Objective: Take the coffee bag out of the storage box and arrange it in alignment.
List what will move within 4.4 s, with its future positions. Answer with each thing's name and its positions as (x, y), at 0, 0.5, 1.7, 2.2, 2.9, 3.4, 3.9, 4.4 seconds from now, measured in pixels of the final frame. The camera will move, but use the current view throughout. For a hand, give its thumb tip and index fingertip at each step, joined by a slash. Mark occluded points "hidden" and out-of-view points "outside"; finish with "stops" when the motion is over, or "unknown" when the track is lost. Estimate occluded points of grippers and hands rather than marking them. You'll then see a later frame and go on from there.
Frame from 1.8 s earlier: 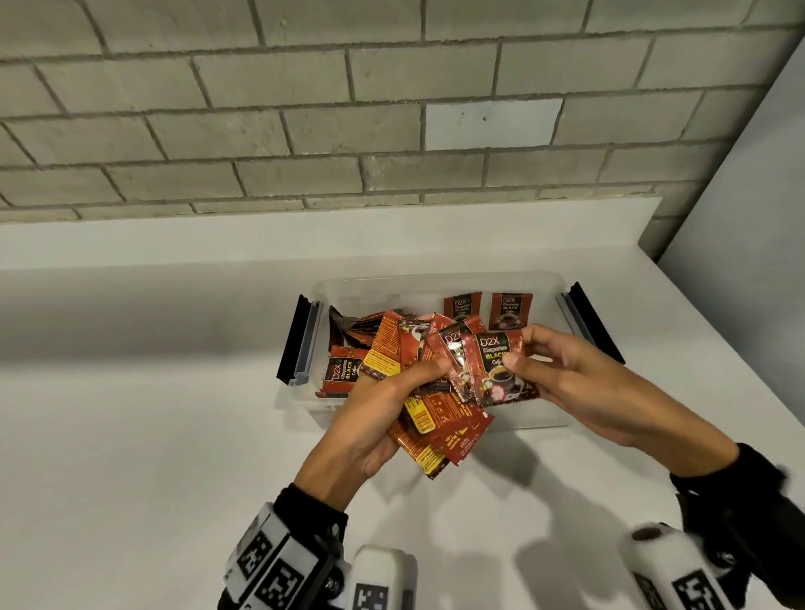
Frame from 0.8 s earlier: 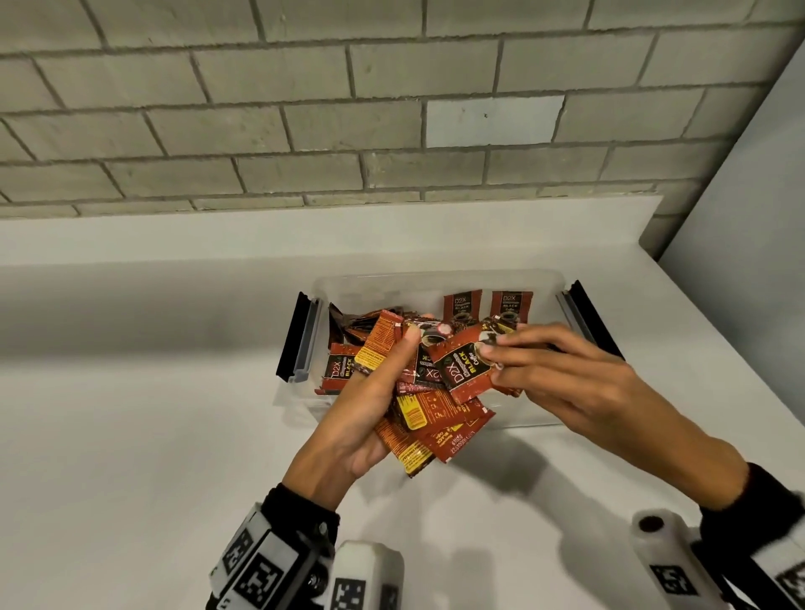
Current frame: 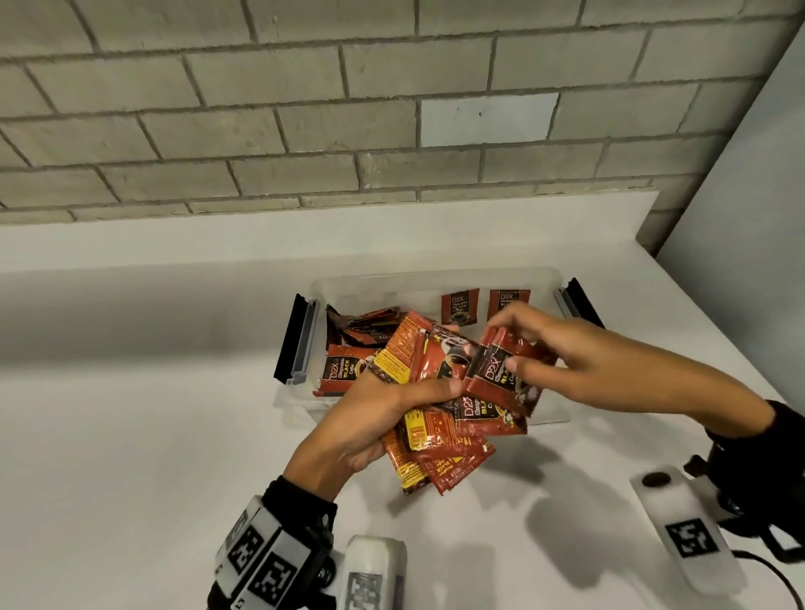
bunch of red coffee sachets: (450, 392) (456, 386) (460, 385) (463, 405) (465, 409) (458, 381) (459, 363) (473, 380)
single red coffee sachet: hidden hidden hidden hidden hidden (436, 458) (413, 497) (432, 588)
left hand: (462, 392)/(459, 363) (444, 374)/(445, 347) (443, 364)/(449, 364) (450, 380)/(462, 374) (451, 433)/(458, 377) (443, 380)/(440, 342) (424, 350)/(430, 334) (436, 373)/(445, 370)
right hand: (501, 362)/(482, 345) (532, 359)/(504, 341) (509, 353)/(482, 334) (494, 366)/(474, 350) (497, 375)/(474, 357) (502, 366)/(482, 344) (506, 348)/(484, 328) (507, 347)/(488, 331)

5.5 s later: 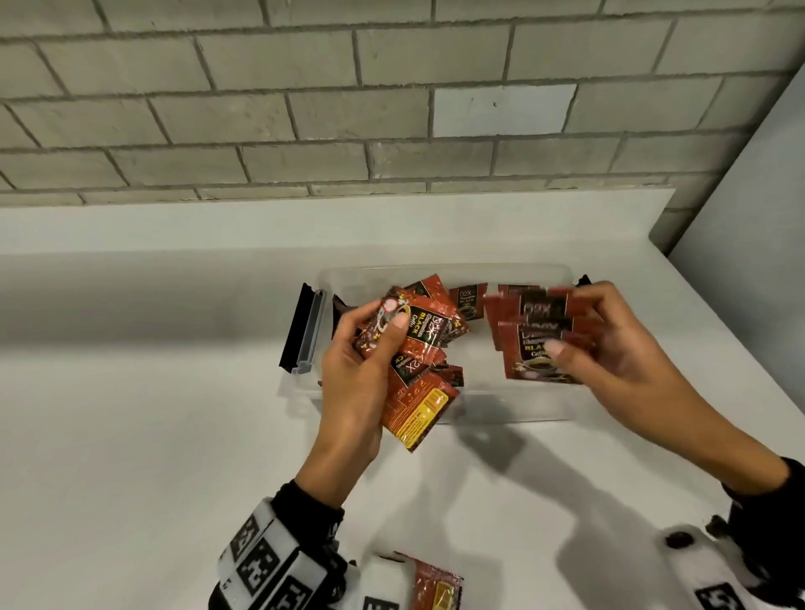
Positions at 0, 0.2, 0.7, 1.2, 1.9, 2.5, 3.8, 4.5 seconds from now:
bunch of red coffee sachets: (468, 346) (471, 339) (463, 341) (467, 342) (462, 372) (471, 360) (467, 336) (469, 340)
left hand: (406, 320)/(393, 300) (425, 311)/(403, 290) (416, 311)/(410, 291) (422, 316)/(396, 284) (429, 332)/(416, 318) (449, 356)/(450, 329) (425, 322)/(421, 310) (442, 336)/(429, 306)
right hand: (542, 345)/(547, 304) (527, 328)/(507, 285) (496, 330)/(486, 295) (506, 349)/(486, 322) (489, 373)/(457, 346) (505, 341)/(469, 326) (515, 316)/(498, 291) (509, 326)/(489, 298)

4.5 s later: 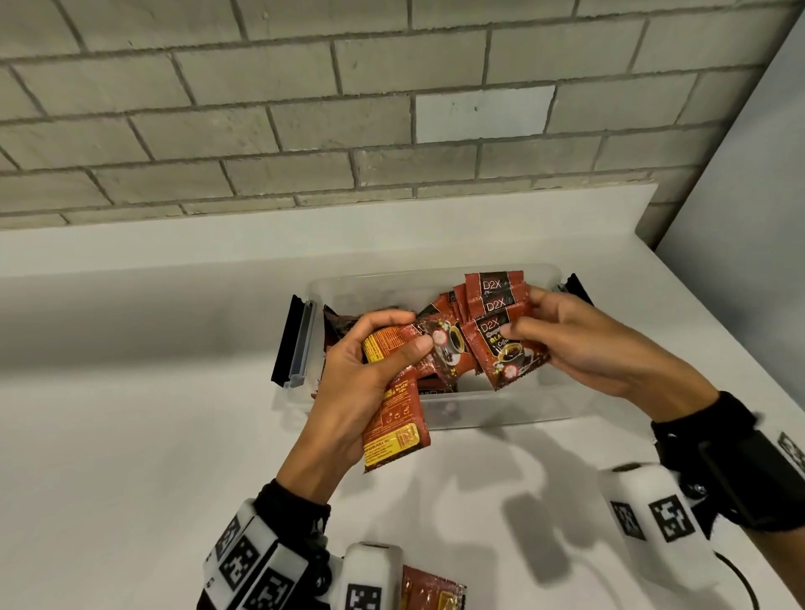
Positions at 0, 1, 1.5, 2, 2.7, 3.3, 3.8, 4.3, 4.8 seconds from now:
bunch of red coffee sachets: (459, 346) (466, 352) (483, 341) (448, 362) (462, 351) (483, 339) (442, 394) (526, 379) (528, 386)
single red coffee sachet: (431, 591) (431, 591) (431, 591) (431, 591) (431, 591) (431, 591) (431, 591) outside (444, 512)
left hand: (432, 344)/(417, 314) (466, 368)/(447, 316) unknown
right hand: (499, 329)/(478, 303) (494, 334)/(472, 311) (508, 333)/(475, 303) (458, 365)/(424, 316) (469, 358)/(457, 305) (495, 353)/(455, 320) (440, 402)/(417, 387) (533, 387)/(502, 360) (528, 405)/(509, 370)

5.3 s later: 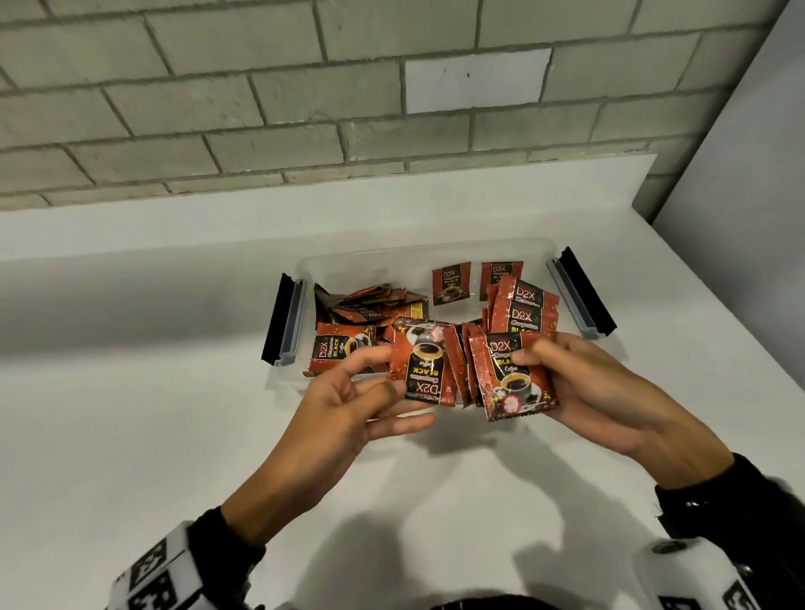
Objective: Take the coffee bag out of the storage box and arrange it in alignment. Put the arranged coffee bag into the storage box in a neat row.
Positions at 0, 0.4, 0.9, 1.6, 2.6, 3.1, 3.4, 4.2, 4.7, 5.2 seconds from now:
bunch of red coffee sachets: (509, 350) (518, 322) (496, 314) (447, 283) (458, 315) (482, 331) (486, 353) (499, 254) (498, 249) (514, 327)
left hand: (400, 384)/(412, 355) (419, 324)/(436, 285) (407, 247)/(448, 261) (486, 332)/(488, 293) (478, 356)/(499, 348) (507, 364)/(522, 324) (511, 352)/(529, 342) (544, 268)/(549, 260) (511, 263)/(504, 258) (517, 341)/(522, 340)
right hand: (503, 359)/(486, 344) (513, 332)/(499, 310) (494, 333)/(467, 307) (455, 296)/(492, 199) (437, 305)/(419, 249) (467, 381)/(427, 318) (455, 408)/(434, 304) (472, 317)/(463, 180) (501, 293)/(464, 193) (509, 339)/(490, 294)

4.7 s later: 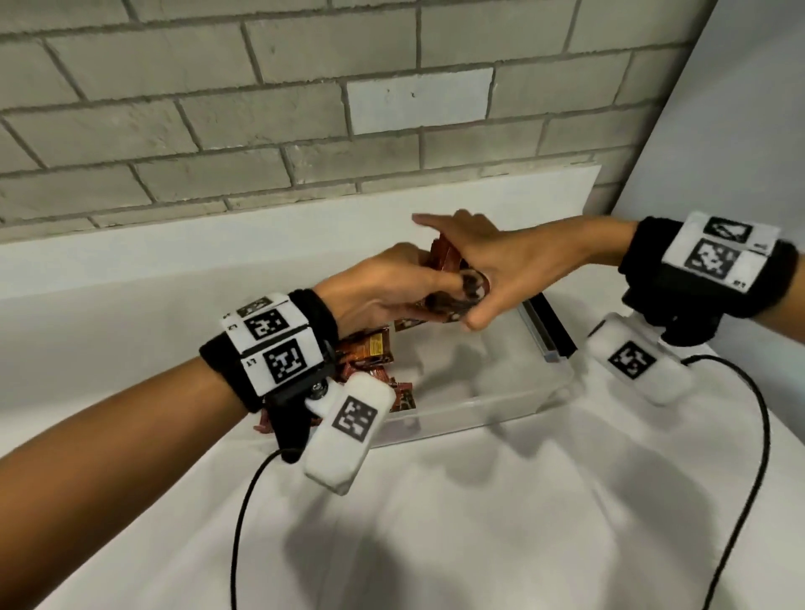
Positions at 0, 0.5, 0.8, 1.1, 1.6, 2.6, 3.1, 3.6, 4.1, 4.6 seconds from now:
bunch of red coffee sachets: (453, 279) (479, 341) (469, 308) (466, 309) (466, 314) (476, 323) (471, 310) (470, 312) (453, 335) (453, 335)
small bunch of red coffee sachets: hidden hidden hidden hidden hidden hidden hidden hidden (365, 382) (377, 394)
left hand: (467, 293)/(461, 286) (482, 366)/(487, 363) (451, 357)/(468, 350) (465, 360)/(462, 342) (492, 345)/(446, 309) (472, 355)/(428, 315) (480, 341)/(450, 309) (467, 334)/(460, 327) (362, 334)/(388, 311) (387, 414)/(407, 384)
right hand: (459, 326)/(414, 221) (474, 365)/(452, 316) (469, 338)/(449, 292) (474, 339)/(446, 286) (476, 341)/(438, 282) (476, 279)/(444, 284) (520, 342)/(494, 367) (521, 339)/(501, 354) (449, 325)/(437, 337) (428, 386)/(416, 375)

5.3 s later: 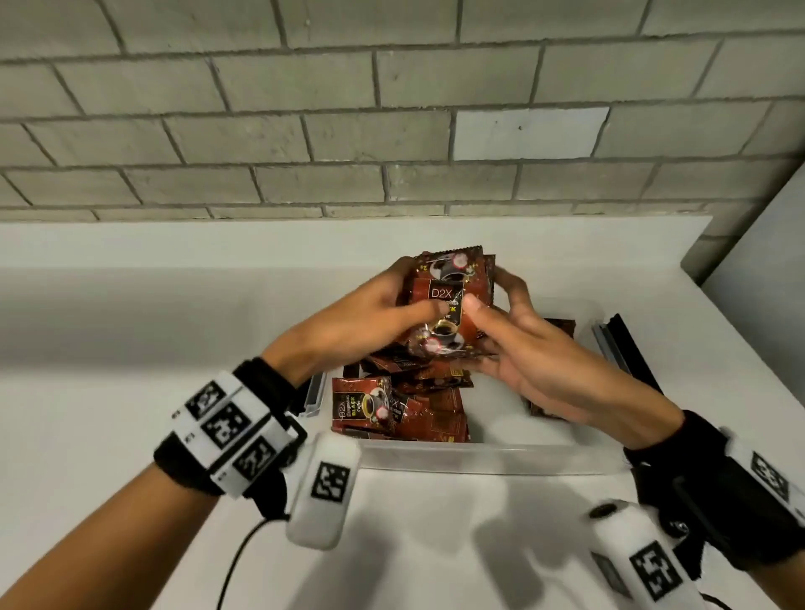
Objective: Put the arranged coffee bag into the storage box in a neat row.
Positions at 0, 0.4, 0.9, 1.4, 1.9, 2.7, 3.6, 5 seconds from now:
small bunch of red coffee sachets: (448, 303) (461, 315) (472, 360) (485, 376) (506, 377) (503, 374) (512, 411) (517, 388)
left hand: (451, 300)/(456, 280) (470, 318)/(448, 273) (473, 348)/(472, 315) (497, 385)/(460, 323) (471, 368)/(473, 340) (485, 384)/(462, 338) (525, 426)/(510, 367) (479, 387)/(485, 346)
right hand: (467, 300)/(472, 252) (485, 303)/(472, 289) (518, 331)/(496, 320) (530, 383)/(522, 359) (562, 342)/(548, 329) (581, 351)/(550, 337) (525, 386)/(508, 372) (559, 362)/(528, 341)

